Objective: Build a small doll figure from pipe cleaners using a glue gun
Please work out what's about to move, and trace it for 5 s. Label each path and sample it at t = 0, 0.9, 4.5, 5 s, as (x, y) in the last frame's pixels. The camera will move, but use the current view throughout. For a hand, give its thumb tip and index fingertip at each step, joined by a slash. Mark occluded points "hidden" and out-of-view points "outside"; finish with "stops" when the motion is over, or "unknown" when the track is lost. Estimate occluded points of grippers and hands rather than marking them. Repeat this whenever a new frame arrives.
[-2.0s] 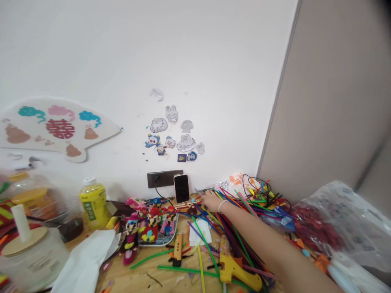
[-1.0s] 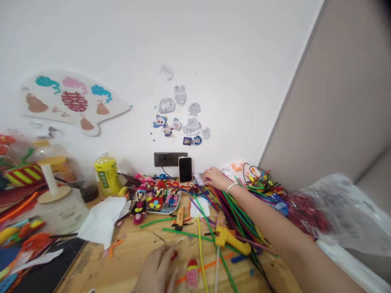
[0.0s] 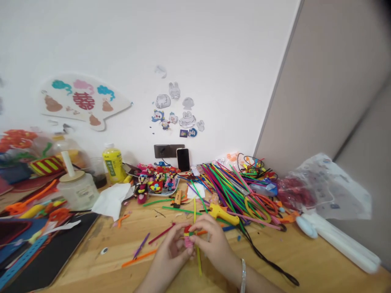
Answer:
pink pipe cleaner doll with red and yellow top: (188, 238) (182, 234) (169, 229) (165, 231)
yellow glue gun: (219, 212) (219, 212) (212, 217) (208, 222)
small green pom-pom: (191, 234) (194, 229) (175, 244) (175, 244)
left hand: (195, 246)/(190, 226) (190, 243)/(182, 223) (174, 233)/(172, 221) (171, 238)/(169, 222)
right hand: (191, 235)/(188, 233) (195, 232)/(192, 230) (204, 221)/(202, 214) (201, 225)/(199, 224)

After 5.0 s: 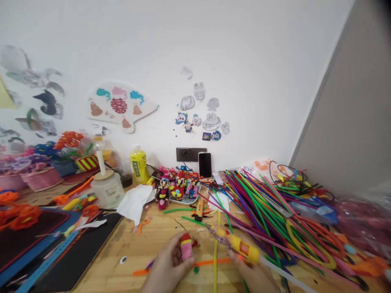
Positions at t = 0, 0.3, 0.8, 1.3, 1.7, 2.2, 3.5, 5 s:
pink pipe cleaner doll with red and yellow top: (186, 247) (189, 254) (191, 257) (191, 258) (191, 258) (189, 254) (185, 250) (189, 260)
yellow glue gun: (238, 246) (236, 252) (232, 262) (233, 261) (232, 262) (235, 261) (241, 250) (241, 250)
left hand: (193, 258)/(190, 236) (194, 267)/(193, 241) (193, 270)/(193, 243) (192, 272)/(194, 244) (193, 272)/(194, 244) (193, 265)/(192, 242) (189, 258)/(189, 236) (192, 271)/(196, 245)

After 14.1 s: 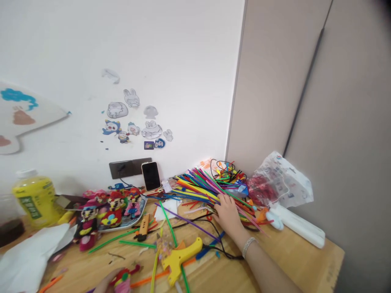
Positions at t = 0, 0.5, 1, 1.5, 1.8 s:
small yellow pom-pom: hidden hidden (145, 282) (151, 290) outside
bunch of multicolored pipe cleaners: (209, 190) (200, 199) stops
right hand: (215, 211)/(215, 210) (216, 205)/(213, 202) (139, 291)/outside (151, 292)/outside outside

